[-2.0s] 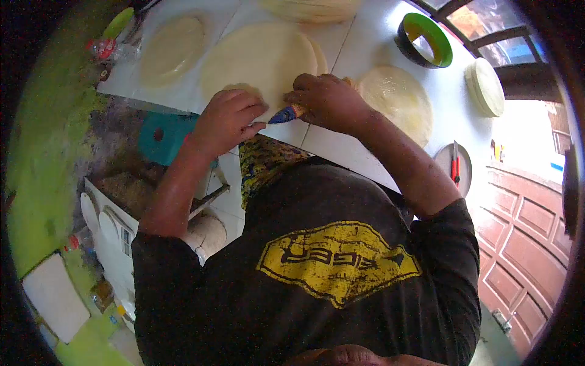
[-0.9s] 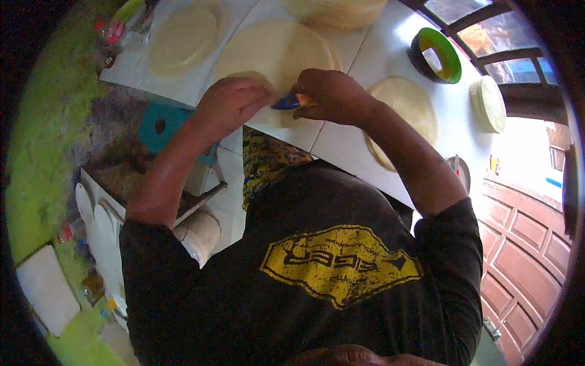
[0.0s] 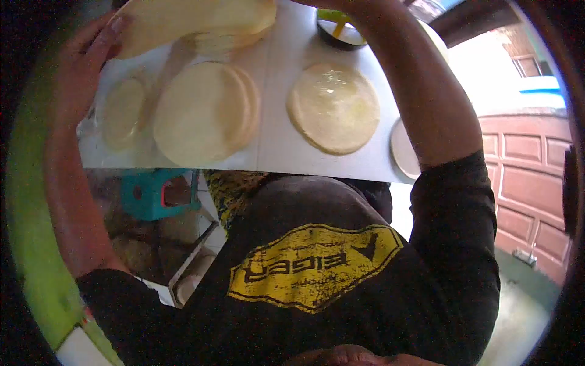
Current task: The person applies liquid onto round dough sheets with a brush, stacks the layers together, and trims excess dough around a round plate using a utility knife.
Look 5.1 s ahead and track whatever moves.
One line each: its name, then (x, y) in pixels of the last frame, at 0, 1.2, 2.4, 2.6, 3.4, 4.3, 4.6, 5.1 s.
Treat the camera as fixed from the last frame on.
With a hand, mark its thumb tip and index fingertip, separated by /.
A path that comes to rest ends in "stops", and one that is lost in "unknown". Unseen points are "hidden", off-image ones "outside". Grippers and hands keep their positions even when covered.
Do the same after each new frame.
blue-tipped pastry brush: hidden (370, 147) (346, 80) (324, 153) (348, 137) (240, 139) (241, 140) (233, 133)
round dough sheet: (195, 20) (339, 103) (331, 103) stops
left hand: (130, 24)/(130, 18) (312, 139)/(320, 130) (299, 150)/(303, 131) (289, 161)/(293, 144) (219, 158)/(214, 141) (207, 163)/(207, 150) stops
right hand: outside (372, 144)/(368, 137) (339, 88)/(338, 86) (336, 136)/(335, 130) (336, 135)/(331, 124) (238, 142)/(236, 131) (237, 143)/(236, 131) (238, 136)/(235, 127)

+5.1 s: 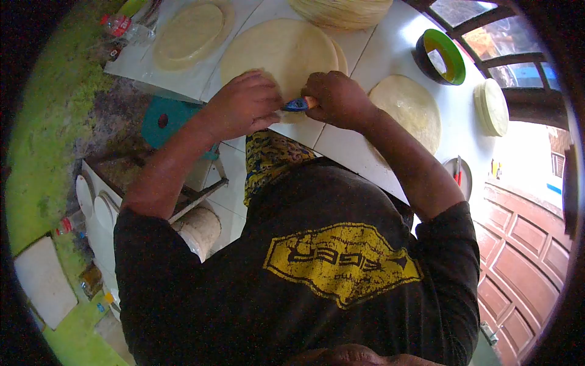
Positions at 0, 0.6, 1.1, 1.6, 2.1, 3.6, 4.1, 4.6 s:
blue-tipped pastry brush: (308, 103) (307, 88) (304, 9) (429, 48) (508, 115) (434, 120) (400, 106) (399, 135)
round dough sheet: (279, 62) (278, 53) (276, 53) outside (450, 91) (404, 121) stops
left hand: (274, 118)/(277, 105) (273, 99)/(273, 85) (231, 41)/(231, 38) outside (445, 85)/(441, 73) (368, 161)/(384, 151) (360, 156)/(369, 144) (349, 153)/(358, 144)
right hand: (313, 109)/(312, 99) (311, 92)/(309, 85) (300, 19)/(303, 12) outside (486, 112)/(487, 109) (431, 119)/(434, 111) (404, 112)/(405, 99) (404, 139)/(405, 129)

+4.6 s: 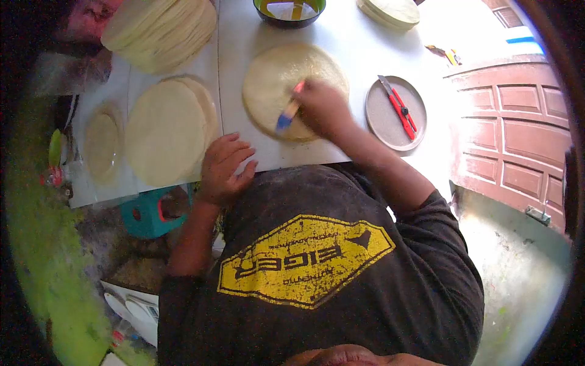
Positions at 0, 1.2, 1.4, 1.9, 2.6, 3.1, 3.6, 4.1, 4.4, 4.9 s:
blue-tipped pastry brush: (292, 108) (198, 146) (194, 149) (175, 139) (124, 57) (240, 56) (344, 86) (338, 123) (336, 126) (319, 69)
round dough sheet: (166, 132) (162, 136) (160, 135) (154, 124) (125, 93) (209, 50) (292, 68) (295, 86) (294, 87) (290, 90)
left hand: (250, 162)/(249, 151) (175, 185)/(167, 170) (172, 182)/(167, 169) (155, 171)/(150, 160) (82, 125)/(89, 119) (129, 40)/(135, 46) (272, 99)/(274, 91) (273, 128)/(277, 120) (271, 133)/(275, 124) (274, 152)/(277, 134)
right hand: (298, 107)/(294, 98) (198, 148)/(193, 141) (194, 155)/(191, 143) (180, 147)/(177, 137) (119, 76)/(126, 56) outside (344, 89)/(340, 81) (340, 123)/(336, 117) (339, 125)/(333, 119) (314, 68)/(313, 56)

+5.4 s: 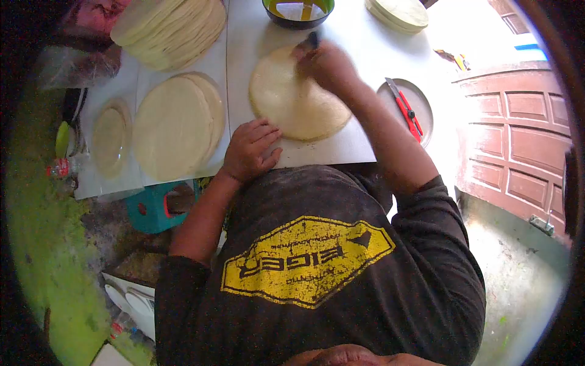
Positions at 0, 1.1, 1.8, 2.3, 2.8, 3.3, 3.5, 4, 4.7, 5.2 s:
blue-tipped pastry brush: (307, 53) (257, 126) (244, 133) (211, 151) (206, 151) (181, 130) (162, 120) (224, 76) (360, 28) (348, 124)
round dough sheet: (172, 128) (172, 128) (165, 136) (163, 140) (160, 140) (145, 134) (145, 137) (112, 84) (293, 37) (301, 86)
left hand: (278, 150)/(280, 134) (193, 173)/(186, 153) (188, 178)/(183, 163) (182, 178)/(176, 167) (184, 177)/(179, 167) (166, 165)/(162, 156) (159, 169)/(154, 160) (69, 110)/(74, 104) (269, 62)/(271, 51) (276, 129)/(286, 116)
right hand: (299, 60)/(301, 60) (268, 111)/(261, 107) (242, 133)/(227, 126) (218, 149)/(205, 141) (212, 149)/(203, 139) (186, 128)/(182, 123) (169, 117)/(165, 112) (111, 57)/(118, 31) (351, 39)/(352, 32) (350, 120)/(342, 112)

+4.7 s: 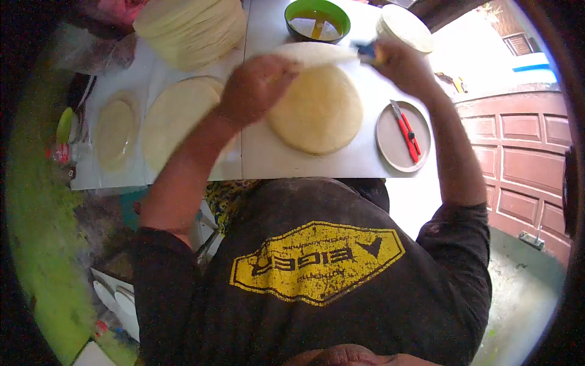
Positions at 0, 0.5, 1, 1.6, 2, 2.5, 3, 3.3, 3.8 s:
blue-tipped pastry brush: (373, 52) (352, 141) (350, 145) (354, 143) (319, 69) (300, 134) (353, 72) (314, 79) (273, 131)
round dough sheet: (315, 55) (312, 102) stops
left hand: (289, 76)/(290, 65) (284, 141)/(295, 129) (285, 146)/(294, 134) (286, 152)/(292, 140) (282, 159)/(287, 143) (278, 156)/(280, 143) (277, 155)/(278, 143) (279, 154)/(280, 142) (225, 163)/(220, 147)
right hand: (364, 62)/(365, 55) (355, 137)/(348, 129) (354, 144)/(348, 136) (357, 146)/(351, 136) (319, 78)/(321, 68) (308, 123)/(300, 115) (336, 80)/(338, 82) (311, 87)/(309, 79) (284, 113)/(283, 107)

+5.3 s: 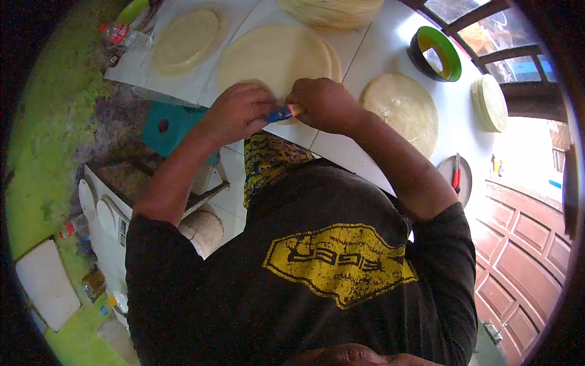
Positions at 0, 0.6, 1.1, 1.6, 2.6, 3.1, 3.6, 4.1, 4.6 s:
blue-tipped pastry brush: (292, 111) (287, 104) (290, 80) outside (452, 138) (419, 169) (414, 175) (434, 164) (480, 77)
round dough sheet: (274, 69) (272, 63) (271, 51) (264, 30) (429, 96) (409, 118) (403, 121) stops
left hand: (266, 122)/(273, 109) (271, 112)/(274, 101) (259, 95)/(262, 78) (213, 35)/(218, 29) (403, 104)/(413, 97) (374, 128)/(387, 123) (368, 136)/(378, 130) (365, 140)/(374, 132) (358, 158)/(375, 145)
right hand: (299, 112)/(297, 104) (294, 111)/(294, 102) (301, 88)/(295, 76) (292, 7)/outside (451, 139)/(450, 132) (421, 167)/(420, 157) (415, 173)/(416, 166) (430, 166)/(430, 155) (483, 65)/(471, 73)

